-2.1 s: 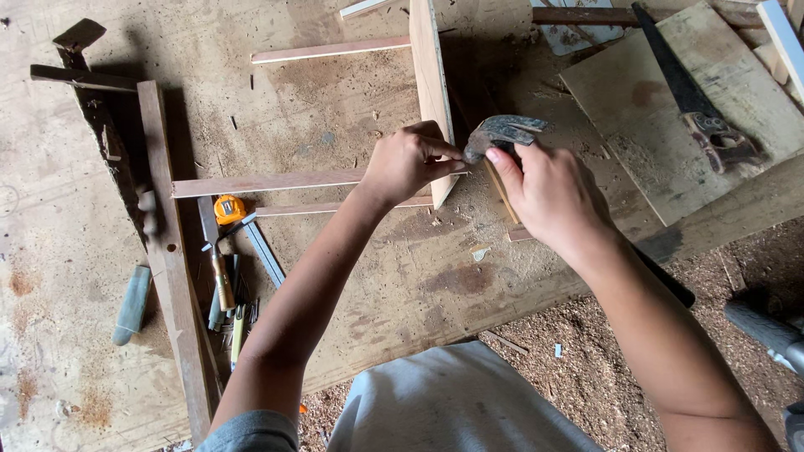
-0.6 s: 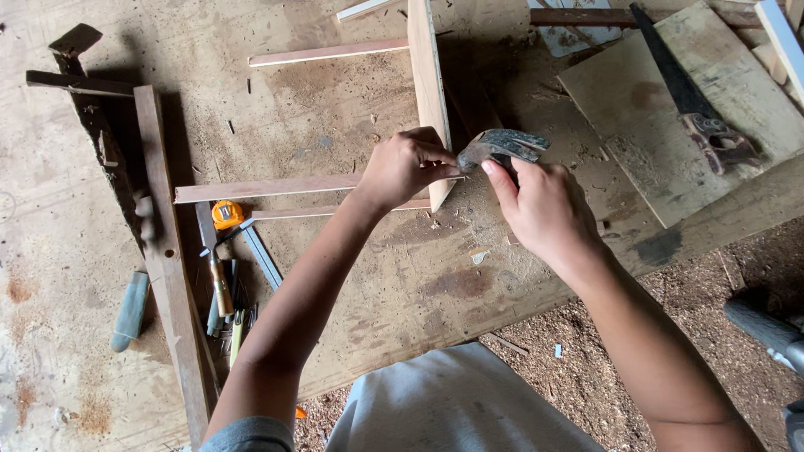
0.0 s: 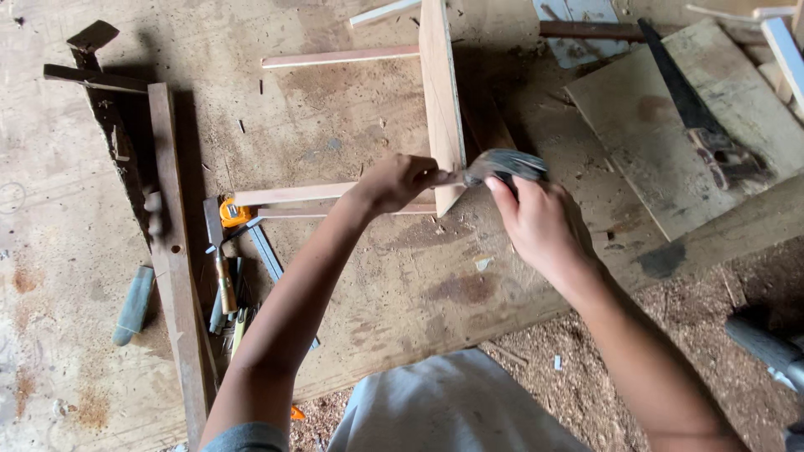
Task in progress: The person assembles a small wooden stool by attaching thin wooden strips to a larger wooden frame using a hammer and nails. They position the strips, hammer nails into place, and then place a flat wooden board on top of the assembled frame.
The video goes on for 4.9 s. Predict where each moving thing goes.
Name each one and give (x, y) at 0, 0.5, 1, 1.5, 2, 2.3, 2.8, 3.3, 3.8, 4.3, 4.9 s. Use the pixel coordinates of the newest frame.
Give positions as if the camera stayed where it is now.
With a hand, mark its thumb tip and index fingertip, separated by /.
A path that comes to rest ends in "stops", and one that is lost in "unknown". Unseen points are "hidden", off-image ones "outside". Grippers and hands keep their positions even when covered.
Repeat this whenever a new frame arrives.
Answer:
claw hammer with black grip: (528, 191) (542, 175) (540, 174) (539, 174) (536, 174) (533, 173) (539, 171) (555, 164) (528, 182) (550, 195) (540, 199)
thin wooden strip: (344, 190) (342, 193) (330, 209) (332, 198) (328, 184) (330, 183) (325, 186) stops
left hand: (449, 176)/(440, 183) (442, 166)/(430, 183) (440, 163)/(423, 190) (444, 166)/(426, 188) (446, 167)/(429, 180) stops
right hand: (498, 175)/(503, 194) (517, 159)/(521, 174) (514, 160)/(519, 178) (512, 159)/(517, 175) (511, 158)/(518, 175) (508, 160)/(513, 164) (518, 156)/(522, 171) (525, 150)/(519, 169) (515, 151)/(520, 180) (541, 148)/(533, 176) (528, 151)/(521, 183)

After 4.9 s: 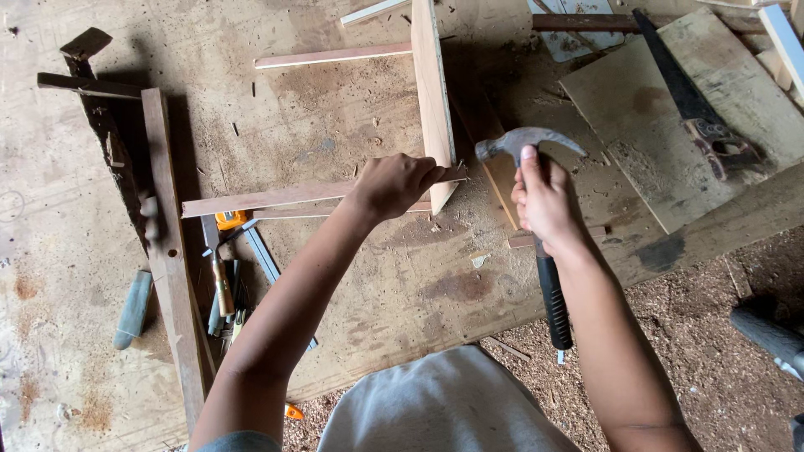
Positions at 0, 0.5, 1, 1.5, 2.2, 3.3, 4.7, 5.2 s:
claw hammer with black grip: (536, 201) (530, 203) (536, 175) (517, 183) (526, 158) (550, 183) (556, 158) (517, 183)
right hand: (524, 153)/(517, 185) (520, 154)/(514, 185) (494, 157)/(501, 169) (484, 166)/(499, 195) (510, 130)/(516, 161) (512, 168)/(513, 162) (505, 147)/(520, 184) (485, 171)/(502, 189)

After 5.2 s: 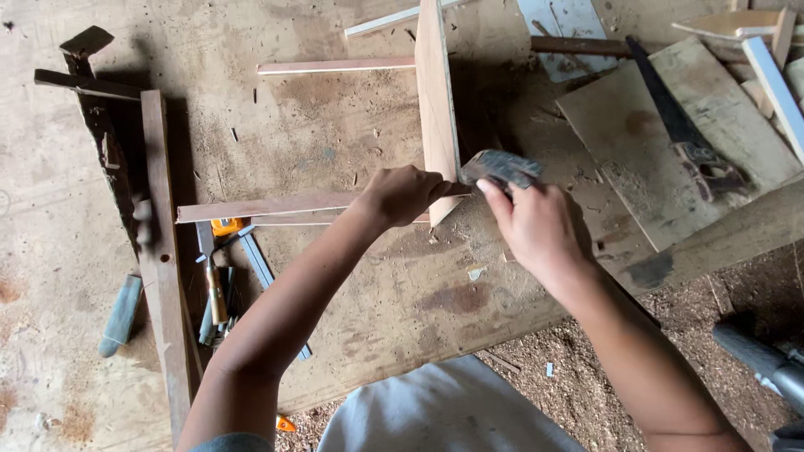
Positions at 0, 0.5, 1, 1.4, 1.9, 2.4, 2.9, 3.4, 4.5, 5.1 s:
claw hammer with black grip: (524, 195) (575, 175) (572, 176) (544, 182) (536, 183) (523, 187) (563, 161) (519, 185) (543, 160) (540, 167)
right hand: (493, 181)/(508, 200) (541, 160)/(546, 170) (537, 162)/(545, 172) (510, 172)/(519, 196) (500, 170)/(506, 182) (496, 171)/(510, 198) (518, 158)/(533, 198) (495, 171)/(517, 212) (494, 161)/(507, 174) (487, 156)/(499, 164)

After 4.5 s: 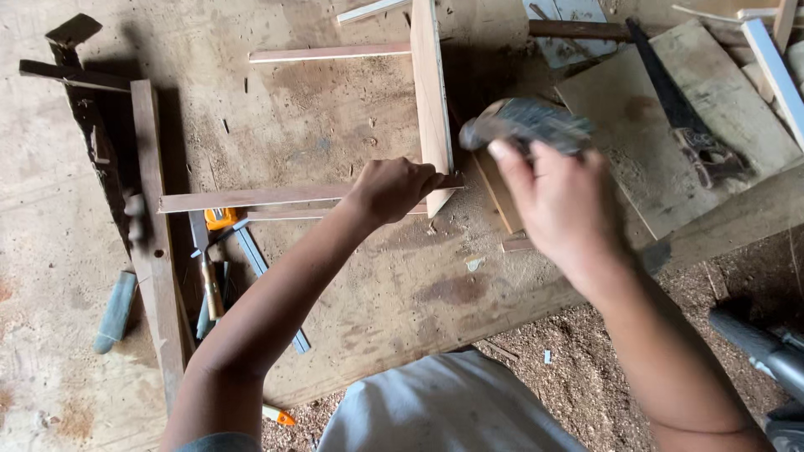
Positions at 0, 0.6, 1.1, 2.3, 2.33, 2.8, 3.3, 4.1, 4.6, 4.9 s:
claw hammer with black grip: (540, 157) (536, 164) (530, 155) (525, 156) (507, 180) (535, 155) (527, 173) (529, 167) (523, 175) (522, 157)
thin wooden strip: (310, 192) (312, 192) (312, 194) (311, 201) (310, 201) (306, 199) (312, 207) (307, 208) (315, 212) (305, 207)
right hand: (490, 159)/(503, 171) (482, 154)/(495, 162) (486, 166)/(504, 193) (479, 150)/(491, 167) (475, 158)/(491, 179) (483, 159)/(501, 186) (475, 166)/(495, 184) (481, 168)/(504, 200) (465, 166)/(490, 177) (474, 166)/(496, 191)

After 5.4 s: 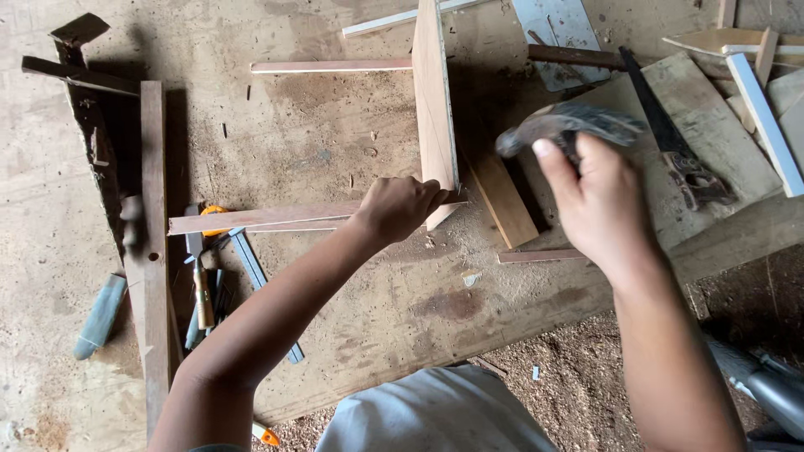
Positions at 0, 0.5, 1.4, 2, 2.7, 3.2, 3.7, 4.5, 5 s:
claw hammer with black grip: (574, 153) (530, 168) (502, 151) (499, 148) (497, 157) (523, 180) (508, 203) (509, 187) (507, 187)
thin wooden strip: (318, 211) (320, 203) (308, 204) (305, 203) (305, 203) (322, 191) (318, 174) stops
left hand: (446, 195)/(425, 200) (446, 193)/(425, 195) (440, 209)/(410, 203) (439, 208)/(411, 199) (438, 211)/(409, 200) (436, 201)/(413, 195) (433, 173)/(436, 151) (448, 180)/(434, 170) (445, 176)/(434, 163)
right hand: (543, 147)/(541, 152) (504, 144)/(501, 159) (490, 132)/(508, 162) (482, 129)/(500, 162) (481, 135)/(495, 165) (505, 144)/(508, 173) (485, 173)/(493, 190) (488, 162)/(492, 145) (483, 155)/(493, 176)

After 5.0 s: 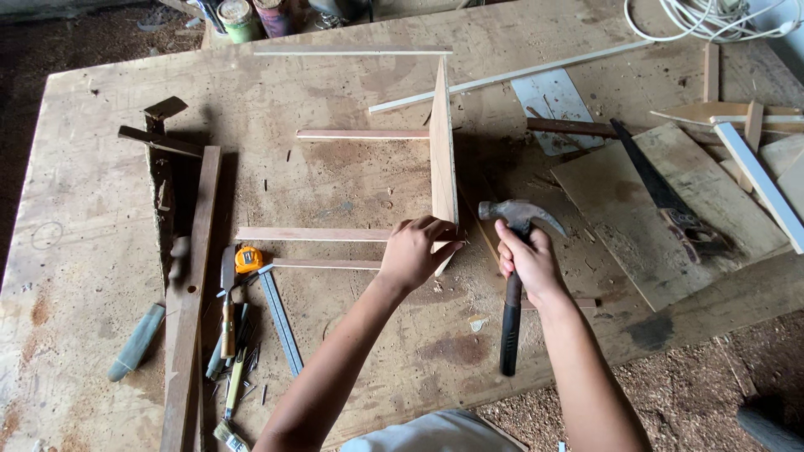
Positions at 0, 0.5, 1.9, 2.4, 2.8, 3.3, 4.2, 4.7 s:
claw hammer with black grip: (518, 257) (521, 225) (492, 198) (504, 173) (486, 230) (472, 264) (436, 311) (423, 315)
plywood panel frame with attached strips: (442, 161) (442, 161) (475, 122) (504, 84) (500, 126) (467, 170) (427, 216) (427, 216)
thin wooden strip: (348, 235) (352, 222) (363, 230) (369, 184) (386, 209) (376, 220) (347, 259) (344, 252)
left hand: (460, 245)/(451, 233) (456, 213)/(443, 212) (469, 170)/(461, 179) (480, 151)/(476, 127) (459, 223)/(458, 207) (435, 265)/(435, 253) (385, 304)/(385, 292) (390, 292)/(393, 291)
right hand: (495, 228)/(505, 247) (489, 192)/(505, 210) (477, 172)/(478, 169) (479, 167)/(494, 143) (462, 222)/(476, 202) (453, 261)/(467, 226) (420, 313)/(422, 308) (409, 314)/(415, 316)

